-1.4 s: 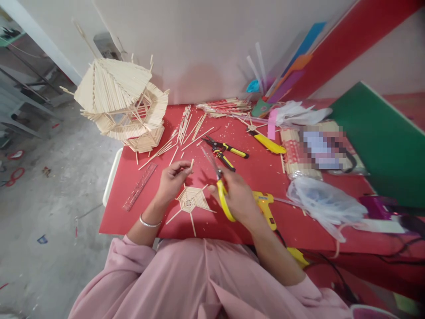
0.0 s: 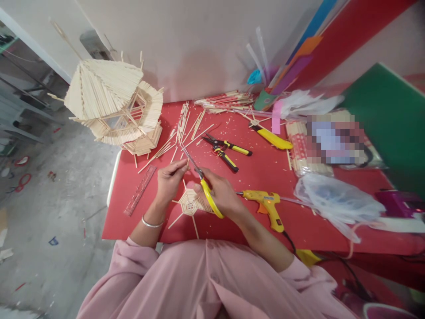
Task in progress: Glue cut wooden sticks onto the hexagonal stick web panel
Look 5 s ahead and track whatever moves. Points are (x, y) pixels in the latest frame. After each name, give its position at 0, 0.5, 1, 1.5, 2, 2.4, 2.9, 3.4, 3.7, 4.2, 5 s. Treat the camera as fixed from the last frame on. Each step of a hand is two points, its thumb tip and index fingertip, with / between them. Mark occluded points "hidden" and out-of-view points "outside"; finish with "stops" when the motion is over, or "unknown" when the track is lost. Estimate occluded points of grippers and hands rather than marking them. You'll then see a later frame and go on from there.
yellow and red handled scissors: (203, 180) (230, 161) (270, 165) stops
short wooden stick: (187, 161) (186, 162) (181, 190) (182, 193) (183, 188) (182, 191) hidden hidden hidden (182, 192) (184, 174)
left hand: (190, 166)/(189, 161) (187, 167)/(186, 166) (178, 191)/(175, 198) (180, 194)/(179, 199) (186, 191)/(183, 190) (180, 193)/(178, 198) (179, 194)/(180, 200) (179, 194)/(182, 197) (179, 194)/(179, 199) (182, 191)/(175, 195) (185, 172)/(179, 170)
right hand: (195, 184)/(194, 172) (224, 162)/(231, 159) (266, 165)/(277, 154) (202, 198)/(201, 196) (181, 180)/(188, 188) (208, 185)/(215, 196) (211, 205)/(210, 204) (211, 205)/(210, 203) (210, 205)/(208, 204) (210, 204)/(208, 203) (262, 162)/(265, 155)

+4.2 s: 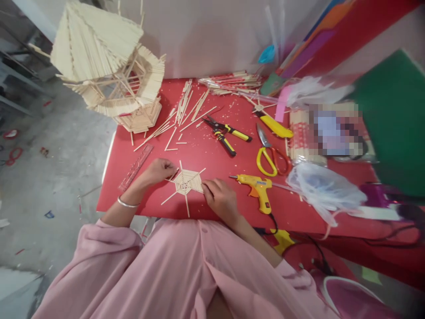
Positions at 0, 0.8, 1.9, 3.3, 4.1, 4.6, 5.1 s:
yellow and red handled scissors: (268, 150) (268, 150) (268, 150) (267, 149) (266, 148) (286, 133) (196, 169)
short wooden stick: (177, 172) (181, 152) (170, 132) (176, 140) (172, 141) (173, 149) (177, 149)
left hand: (177, 171)/(170, 175) (182, 150)/(176, 148) (172, 135)/(166, 137) (177, 141)/(174, 144) (177, 139)/(170, 146) (172, 141)/(170, 145) (183, 153)/(180, 149)
right hand: (203, 185)/(201, 184) (259, 149)/(264, 143) (214, 149)/(204, 144) (263, 154)/(274, 149) (263, 158)/(271, 153) (266, 142)/(279, 131) (191, 173)/(194, 160)

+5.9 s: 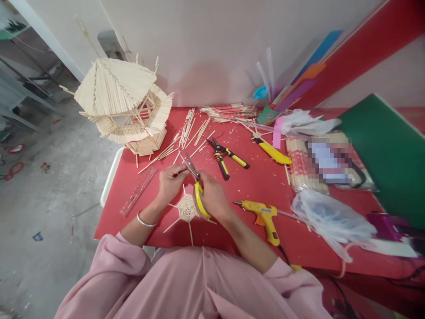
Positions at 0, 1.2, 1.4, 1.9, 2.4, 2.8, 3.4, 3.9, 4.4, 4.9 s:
yellow and red handled scissors: (198, 183) (197, 167) (197, 167) (197, 167) (198, 167) (199, 166) (197, 167) (195, 165) (197, 165) (198, 167)
short wooden stick: (187, 168) (185, 155) (185, 155) stops
left hand: (189, 171)/(191, 171) (188, 155)/(190, 153) (189, 154)/(189, 151) (189, 155)/(191, 154) (188, 153)/(187, 150) (190, 153)/(190, 151) (190, 153)/(189, 151) (188, 153)/(188, 152) (185, 152)/(188, 152) (184, 152)/(189, 152)
right hand: (197, 185)/(195, 176) (195, 169)/(194, 165) stops

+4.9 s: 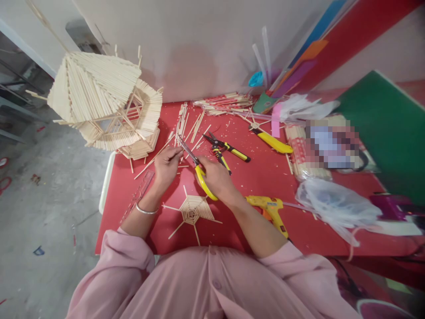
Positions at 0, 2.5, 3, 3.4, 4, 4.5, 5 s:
yellow and red handled scissors: (198, 167) (268, 170) stops
yellow hot glue gun: (270, 206) (251, 192) (241, 196) stops
left hand: (181, 152)/(186, 152) (176, 205)/(178, 210) (178, 205)/(180, 209) (177, 205)/(180, 207) (179, 205)/(181, 208) stops
right hand: (197, 169)/(195, 163) (252, 205)/(255, 196) (244, 209)/(246, 198) stops

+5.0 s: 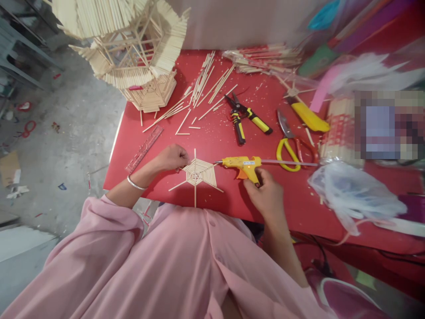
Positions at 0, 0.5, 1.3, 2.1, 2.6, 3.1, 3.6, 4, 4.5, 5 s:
yellow and red handled scissors: (290, 139) (290, 139) (290, 139) (290, 138) (252, 139) (203, 141) stops
yellow hot glue gun: (246, 166) (248, 165) (264, 169) stops
short wooden stick: hidden hidden (203, 132) (195, 128) (190, 128) stops
left hand: (184, 164)/(186, 166) (184, 164)/(185, 167) (209, 135)/(204, 131) (196, 131)/(195, 122) (194, 127)/(189, 127) (197, 131)/(196, 130) (193, 131)/(198, 131) (190, 132)/(197, 133) (190, 130)/(195, 132) (191, 127)/(192, 128)
right hand: (245, 179)/(248, 171) (246, 179)/(250, 171) (270, 139)/(272, 133) (286, 149)/(299, 138) unknown

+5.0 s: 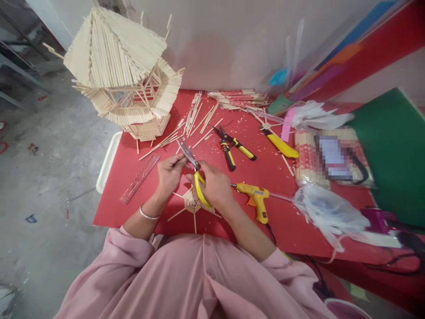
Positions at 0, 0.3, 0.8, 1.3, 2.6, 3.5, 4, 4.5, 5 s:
yellow and red handled scissors: (198, 171) (197, 170) (197, 170) (195, 170) (195, 172) (283, 173) stops
yellow hot glue gun: (256, 195) (256, 195) (256, 195) (256, 195) (256, 195) (256, 197) (254, 202) (255, 186) (238, 177)
short wooden stick: (185, 158) (184, 158) (183, 159) (183, 158) (184, 158) (187, 164) (186, 170) (196, 178) (205, 174)
left hand: (188, 158)/(189, 158) (187, 159)/(189, 160) (187, 160)/(191, 162) (186, 159)/(190, 161) (186, 158)/(188, 160) (191, 162)/(188, 161) (190, 167)/(185, 168) (200, 175)/(197, 170) (205, 169)/(202, 170)
right hand: (189, 173)/(195, 165) (188, 173)/(196, 163) (188, 174)/(195, 164) (187, 173)/(193, 163) (188, 171)/(194, 169) (263, 195)/(267, 195) (254, 208)/(254, 205) (227, 190)/(236, 188) (206, 179)/(211, 178)

